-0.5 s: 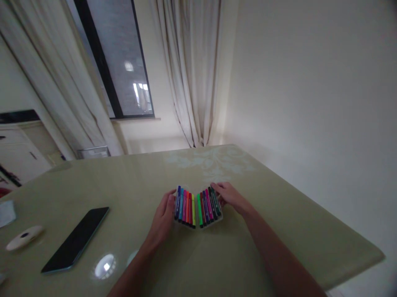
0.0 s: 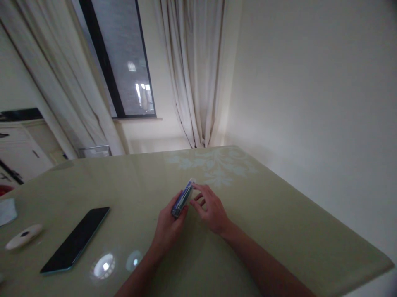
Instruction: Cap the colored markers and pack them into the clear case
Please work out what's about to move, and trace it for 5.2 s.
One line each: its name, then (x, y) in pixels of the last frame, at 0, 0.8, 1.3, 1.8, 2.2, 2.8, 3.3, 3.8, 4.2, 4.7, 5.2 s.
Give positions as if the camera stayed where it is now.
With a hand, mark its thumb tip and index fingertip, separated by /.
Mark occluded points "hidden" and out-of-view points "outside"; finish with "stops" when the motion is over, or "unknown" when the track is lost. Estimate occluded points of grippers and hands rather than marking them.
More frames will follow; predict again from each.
clear case of colored markers: (184, 199) (183, 200) (184, 199) (197, 207) (222, 188) (231, 187) stops
left hand: (187, 205)/(185, 191) (188, 206)/(187, 191) (188, 205)/(187, 191) (185, 201)/(186, 197) (172, 200)/(169, 211) (179, 203)/(169, 214) (179, 204)/(170, 213) (177, 203)/(168, 210) (176, 203)/(169, 210) (177, 203)/(169, 211) (184, 201)/(181, 213)
right hand: (192, 202)/(188, 187) (190, 206)/(183, 196) (198, 197)/(189, 186) (202, 192)/(200, 185) (212, 196)/(208, 186) (205, 195)/(204, 195) (203, 195)/(205, 198) (201, 193)/(205, 197) (200, 193)/(205, 197) (200, 192)/(205, 197) (202, 190)/(205, 194)

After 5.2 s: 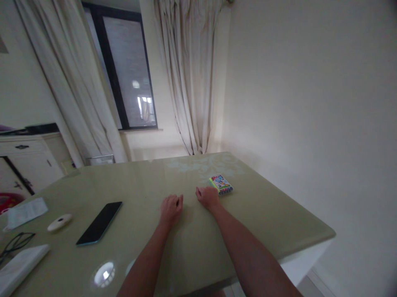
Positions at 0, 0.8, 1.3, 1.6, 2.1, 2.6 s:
clear case of colored markers: (221, 184) (221, 184) (219, 182) (196, 191) (186, 196) (184, 202)
left hand: (182, 197)/(180, 207) (179, 198)/(181, 206) (179, 196)/(180, 196) (194, 206)/(188, 191) (184, 203)/(184, 195) (187, 207)/(188, 196)
right hand: (197, 188)/(200, 193) (201, 190)/(201, 192) (209, 178)/(216, 180) (199, 181)/(200, 180) (189, 198)/(189, 188) (183, 205)/(189, 197)

